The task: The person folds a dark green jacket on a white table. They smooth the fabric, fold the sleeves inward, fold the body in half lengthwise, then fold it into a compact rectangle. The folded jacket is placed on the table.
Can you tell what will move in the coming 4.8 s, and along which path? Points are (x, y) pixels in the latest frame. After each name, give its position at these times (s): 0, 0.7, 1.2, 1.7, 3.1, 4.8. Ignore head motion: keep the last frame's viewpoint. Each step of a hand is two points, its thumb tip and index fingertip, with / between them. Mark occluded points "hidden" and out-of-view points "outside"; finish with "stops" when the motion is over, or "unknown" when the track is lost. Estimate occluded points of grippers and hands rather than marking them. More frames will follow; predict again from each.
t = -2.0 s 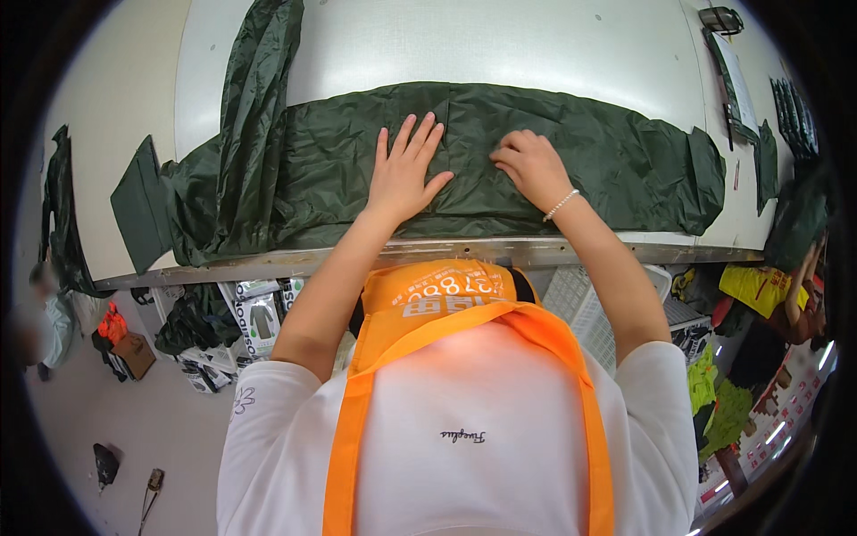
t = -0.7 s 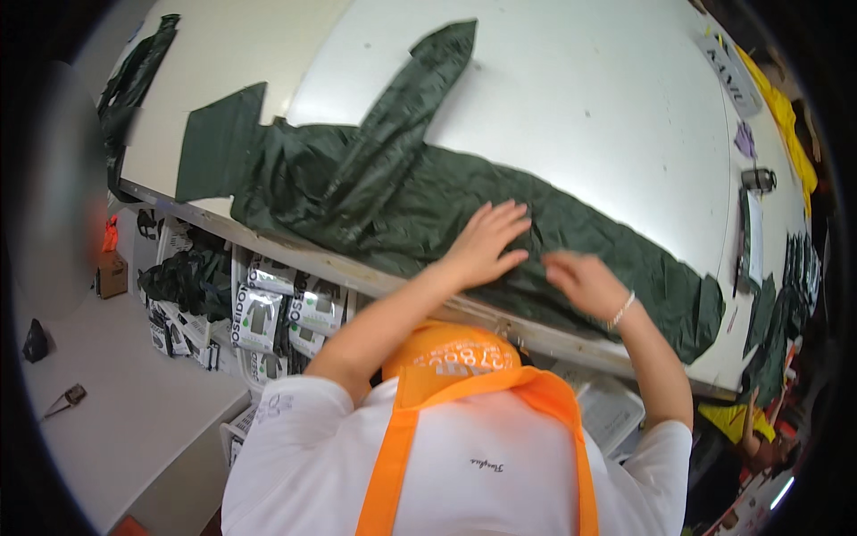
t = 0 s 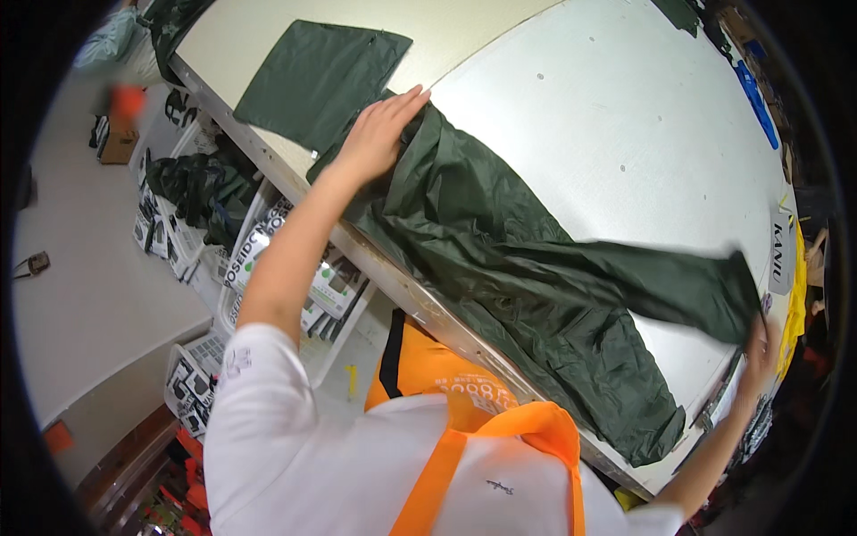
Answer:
dark green jacket: (516, 268) (558, 329) (562, 326) (591, 360) (556, 329) (565, 289)
left hand: (390, 134)/(424, 99) (393, 138)/(401, 145) (485, 229)/(485, 180) (548, 295)/(572, 256) (544, 328)/(566, 289) (576, 360)/(594, 327)
right hand: (754, 322)/(757, 307) (688, 530)/(699, 520) (623, 388)/(637, 378) (656, 395)/(668, 386) (676, 414)/(681, 418) (654, 430)/(654, 417)

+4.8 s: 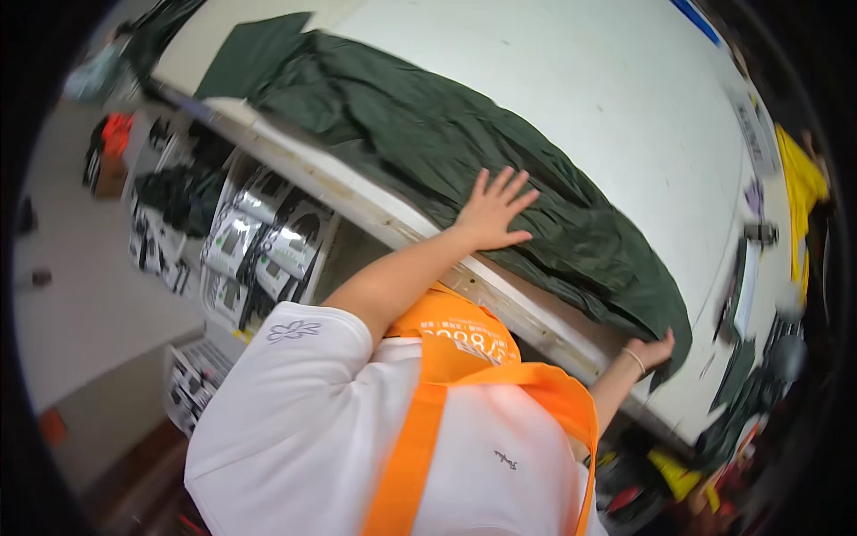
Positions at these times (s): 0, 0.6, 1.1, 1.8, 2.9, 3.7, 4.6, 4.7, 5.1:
dark green jacket: (489, 158) (377, 121) (408, 111) (521, 158) (495, 119) (478, 108) (497, 104) (499, 102) (529, 88)
left hand: (526, 232)/(533, 186) (473, 168)/(479, 151) (517, 207)/(527, 209) (571, 291)/(564, 291) (445, 38)/(436, 38) (412, 80)/(412, 81) (425, 66)/(430, 66) (422, 57)/(432, 64) (384, 39)/(437, 75)
right hand: (672, 325)/(667, 311) (287, 72)/(301, 48) (551, 145)/(560, 151) (621, 225)/(630, 232) (454, 65)/(462, 60) (514, 46)/(527, 51) (526, 48)/(526, 30) (527, 47)/(515, 22) outside/(564, 20)

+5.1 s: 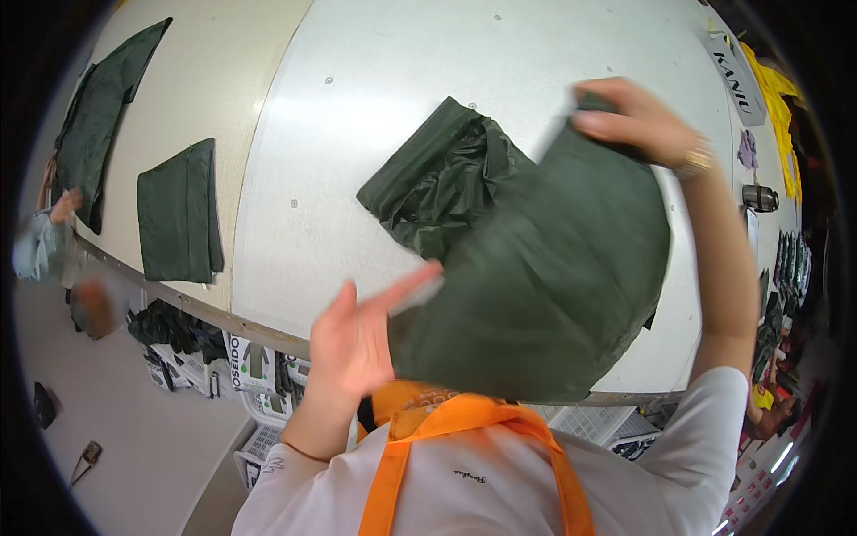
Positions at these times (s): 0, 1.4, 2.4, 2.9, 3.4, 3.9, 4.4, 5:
dark green jacket: (542, 261) (495, 275) (519, 293) (466, 298) (486, 282) (531, 319) stops
left hand: (349, 274)/(428, 275) (407, 232)/(407, 189) (535, 301)/(539, 262) (469, 295)/(487, 272) (461, 278)/(473, 274) (475, 342)/(515, 258) (603, 314)/(604, 303) (569, 348)/(577, 326)
right hand: (578, 127)/(579, 134) (627, 243)/(640, 227) (605, 368)/(626, 337) (452, 253)/(461, 204) (547, 281)/(545, 285) (645, 444)/(664, 420) (634, 417)/(624, 382) (617, 332)/(644, 326)

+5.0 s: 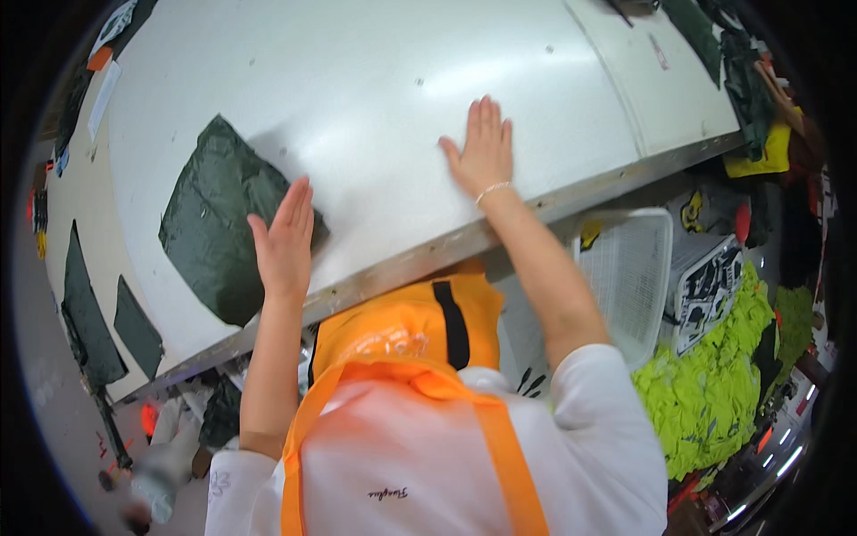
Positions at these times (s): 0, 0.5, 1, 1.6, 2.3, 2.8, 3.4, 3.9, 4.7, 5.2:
dark green jacket: (225, 221) (225, 221) (225, 221) (225, 221) (222, 222) (189, 227) (241, 236) (235, 241) (228, 251) (225, 255)
left hand: (244, 214)/(297, 181) (243, 245)/(292, 203) (253, 232)/(305, 198) (198, 265)/(225, 231) (181, 212)/(201, 211) (165, 227)/(173, 216) (264, 330)/(254, 315) (227, 245)/(226, 232) (243, 281)/(236, 265) (274, 296)/(276, 291)
right hand: (443, 139)/(480, 103) (643, 146)/(609, 108) (633, 148)/(602, 115) (406, 153)/(419, 133) (223, 128)/(239, 145) (208, 137)/(219, 137) (339, 279)/(324, 260) (264, 227)/(280, 161) (270, 249)/(242, 173) (259, 273)/(216, 260)

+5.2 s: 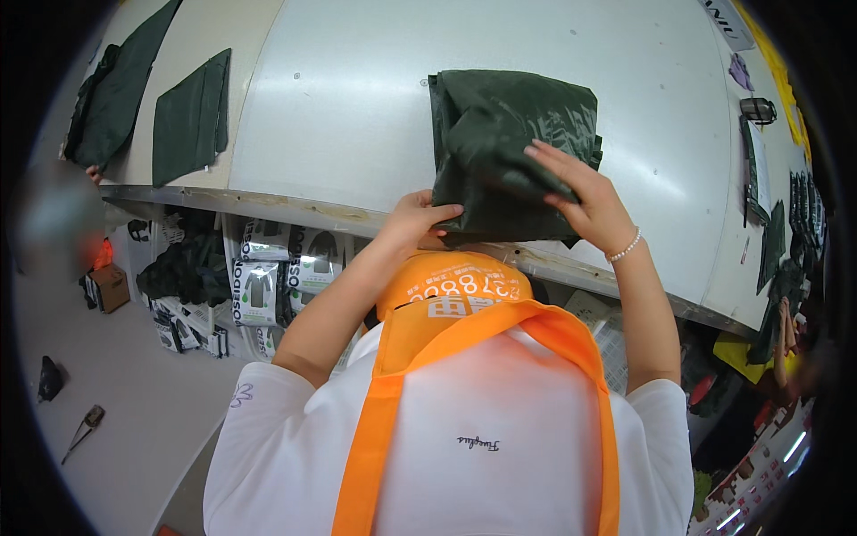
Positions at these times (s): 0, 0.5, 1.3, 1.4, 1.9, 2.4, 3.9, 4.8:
dark green jacket: (514, 154) (521, 163) (526, 186) (521, 187) (454, 61) (397, 68) (426, 146) (487, 154)
dark green fabric pouch: (190, 121) (190, 121) (190, 121) (190, 121) (190, 121) (190, 121) (190, 121) (407, 103)
left hand: (456, 211)/(451, 207) (477, 190)/(457, 164) (460, 247)/(423, 209) (460, 250)/(426, 214) (448, 129)/(431, 115) (236, 109)/(219, 103) (352, 118)/(348, 87) (410, 241)/(407, 232)
right hand: (542, 202)/(528, 157) (520, 241)/(518, 200) (548, 209)/(590, 186) (537, 220)/(594, 190) (427, 103)/(462, 64) (412, 125)/(420, 73) (439, 191)/(460, 153) (450, 163)/(459, 153)

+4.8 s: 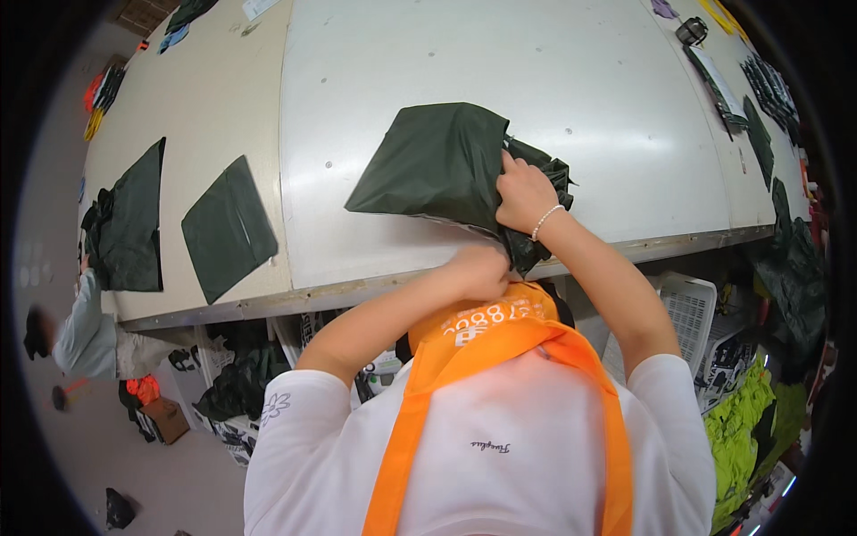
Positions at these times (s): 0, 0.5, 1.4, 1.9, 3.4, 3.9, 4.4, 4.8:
dark green jacket: (538, 181) (555, 207) (476, 178) (476, 179) (541, 152) (541, 144) (553, 127) (584, 111)
dark green fabric pouch: (435, 163) (466, 150) (478, 113) (491, 110) (482, 101) (492, 100) (510, 86) (495, 83)
left hand: (498, 279)/(491, 273) (547, 232)/(544, 227) (490, 216)/(489, 201) (501, 217)/(503, 202) (526, 201)/(539, 163) (544, 193)/(576, 166) (558, 150)/(582, 115) (570, 129)/(588, 104)
right hand: (507, 201)/(508, 190) (491, 206)/(484, 177) (505, 151)/(512, 155) (482, 136)/(487, 128) (522, 191)/(517, 184) (550, 187)/(543, 188) (575, 173)/(574, 177) (562, 162)/(563, 159)

